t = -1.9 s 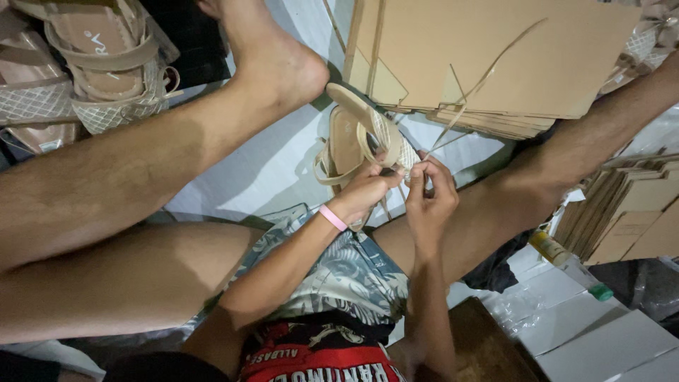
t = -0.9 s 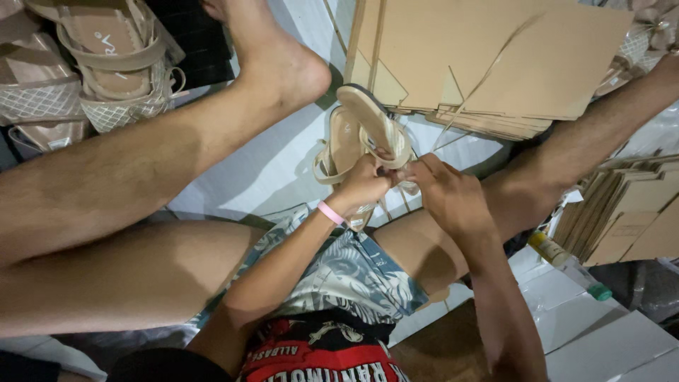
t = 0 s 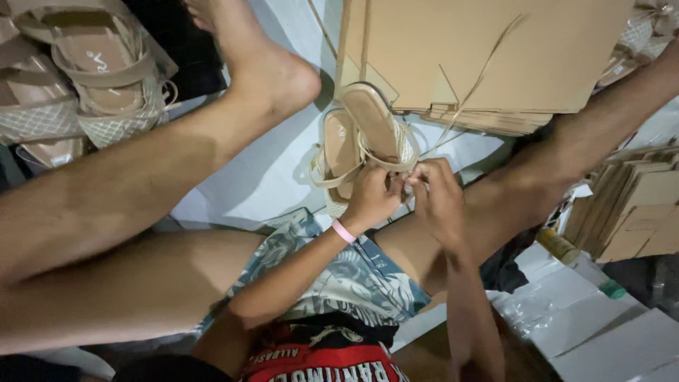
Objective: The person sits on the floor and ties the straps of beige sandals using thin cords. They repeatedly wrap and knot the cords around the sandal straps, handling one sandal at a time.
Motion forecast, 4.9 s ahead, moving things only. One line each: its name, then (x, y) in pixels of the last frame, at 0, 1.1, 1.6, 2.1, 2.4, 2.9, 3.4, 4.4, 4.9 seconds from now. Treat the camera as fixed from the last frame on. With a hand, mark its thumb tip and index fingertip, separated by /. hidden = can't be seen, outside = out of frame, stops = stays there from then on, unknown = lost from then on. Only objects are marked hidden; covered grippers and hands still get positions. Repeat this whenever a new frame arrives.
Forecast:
beige sandal with woven strap and thin ties: (382, 136) (441, 107) (438, 109) (439, 110) (446, 108) (443, 113) (433, 116) (434, 130) (433, 136)
left hand: (400, 179)/(403, 169) (433, 123)/(441, 98) (431, 118)/(430, 104) (426, 122)/(436, 111) (434, 117)/(440, 111) (430, 116)/(449, 97) (423, 132)/(442, 112) (432, 148)/(443, 117) (442, 124)/(443, 119)
right hand: (413, 179)/(419, 171) (476, 103)/(499, 73) (448, 81)/(447, 74) (442, 73)/(442, 72) (476, 13)/(477, 10) (507, 87)/(503, 88) (468, 96)/(468, 94) (523, 186)/(491, 163) (468, 200)/(463, 185)

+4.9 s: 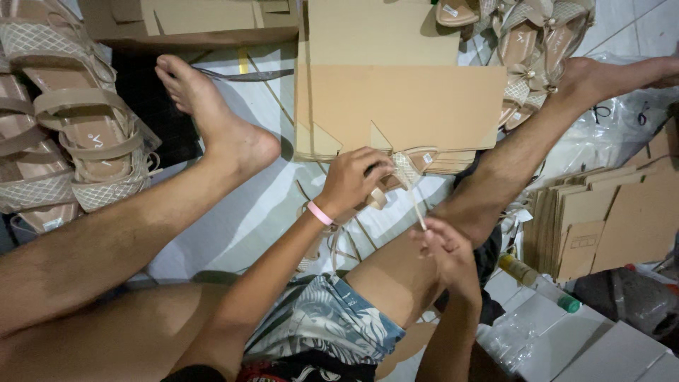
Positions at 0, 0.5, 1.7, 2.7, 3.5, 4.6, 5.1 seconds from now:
left hand: (389, 169)/(389, 165) (391, 161)/(391, 157) (385, 165)/(383, 163) (381, 167)/(386, 164) (381, 154)/(385, 156) (395, 157)/(392, 156) (394, 158)/(392, 157)
right hand: (427, 234)/(421, 221) (425, 266)/(425, 254) (368, 197)/(358, 187) (396, 172)/(403, 164) (431, 213)/(431, 212) (397, 185)/(406, 167) (404, 189)/(404, 179)

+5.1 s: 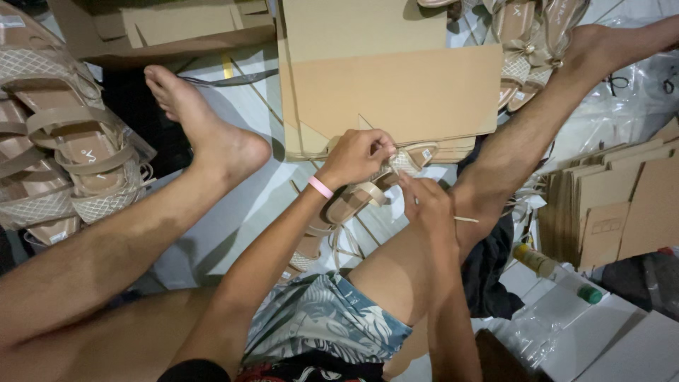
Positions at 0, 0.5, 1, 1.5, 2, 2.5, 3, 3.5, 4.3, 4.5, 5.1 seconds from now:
beige sandal with woven strap and thin ties: (379, 183) (382, 183) (386, 177) (391, 179) (347, 133) (325, 133) (330, 155) (337, 160) (341, 164) stops
left hand: (391, 150)/(389, 150) (394, 164)/(393, 142) (391, 167)/(396, 153) (394, 168)/(401, 160) (344, 139)/(350, 127) (320, 137)/(321, 112) (327, 135)/(333, 122) (340, 144)/(342, 142) (340, 135)/(337, 135) (341, 135)/(338, 134) (342, 152)/(342, 149)
right hand: (404, 182)/(403, 172) (406, 187)/(407, 180) (407, 183)/(415, 170) (408, 176)/(407, 171) (364, 131)/(363, 131) (345, 133)/(347, 129) (344, 147)/(346, 143) (351, 161)/(353, 157) (350, 169)/(350, 163) (348, 170)/(351, 164) (346, 176)/(349, 168)

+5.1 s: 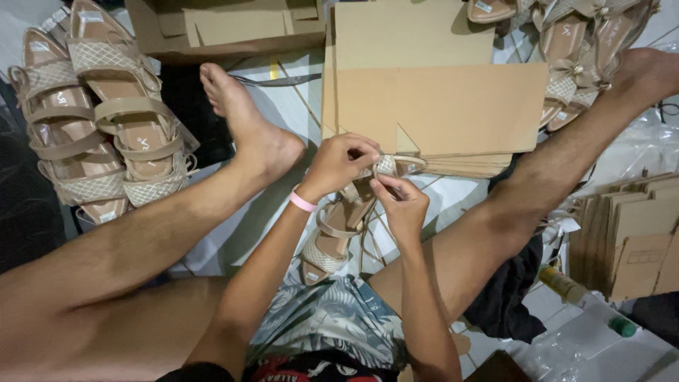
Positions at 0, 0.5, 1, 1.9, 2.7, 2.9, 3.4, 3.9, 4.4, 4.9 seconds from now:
left hand: (374, 158)/(374, 155) (376, 158)/(375, 156) (374, 172)/(372, 168) (379, 160)/(379, 160) (374, 179)/(379, 163) (377, 177)/(382, 165) (373, 187)/(378, 178) (375, 194)/(384, 186) (372, 187)/(380, 179) (377, 185)/(379, 179)
right hand: (375, 182)/(379, 174) (380, 178)/(376, 178) (383, 179)/(376, 179) (378, 185)/(376, 187) (389, 215)/(391, 209) (395, 214)/(396, 203) (455, 198)/(459, 188) (475, 189)/(470, 177) (490, 186)/(488, 178) (502, 194)/(507, 183)

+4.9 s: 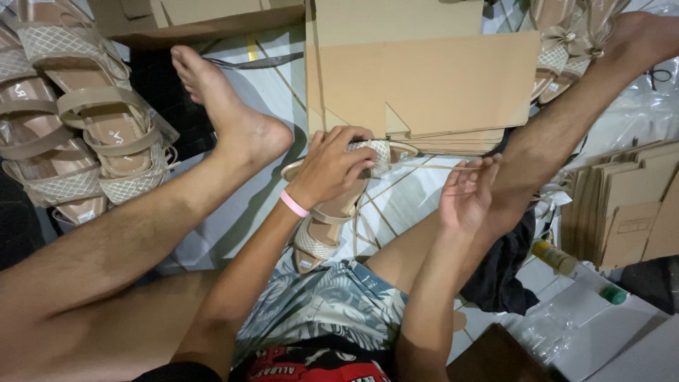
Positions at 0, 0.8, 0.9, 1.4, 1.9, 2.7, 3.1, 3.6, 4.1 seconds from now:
left hand: (367, 168)/(369, 162) (453, 196)/(458, 183) (451, 202)/(457, 186) (428, 195)/(430, 166) (359, 159)/(362, 150) (366, 157)/(366, 147) (346, 151)/(352, 145) (325, 151)/(329, 139) (346, 147)/(355, 144)
right hand: (494, 171)/(499, 159) (476, 180)/(472, 165) (471, 189)/(468, 172) (437, 189)/(437, 179) (392, 168)/(392, 159) (380, 157)/(403, 123) (411, 152)/(408, 138) (399, 156)/(398, 147) (388, 151)/(392, 144)

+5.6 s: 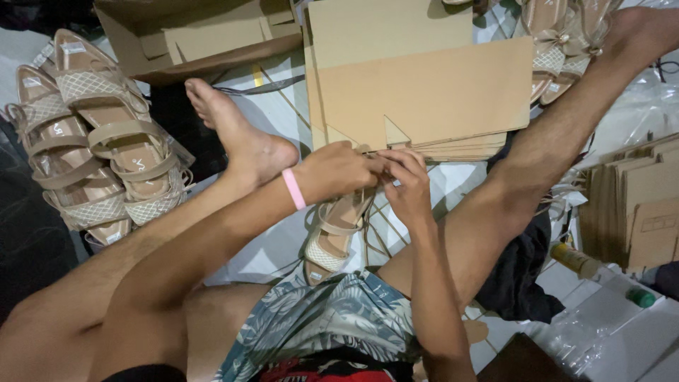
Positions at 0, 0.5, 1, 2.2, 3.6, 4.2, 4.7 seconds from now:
left hand: (362, 182)/(362, 182) (357, 179)/(355, 170) (347, 167)/(348, 163) (344, 179)/(354, 170) (360, 169)/(369, 163) (365, 167)/(369, 162) (376, 173)/(375, 169)
right hand: (385, 175)/(379, 157) (377, 168)/(379, 155) (377, 166)/(380, 155) (377, 167)/(380, 155) (381, 172)/(383, 155) (391, 167)/(392, 154) (393, 178)/(392, 162)

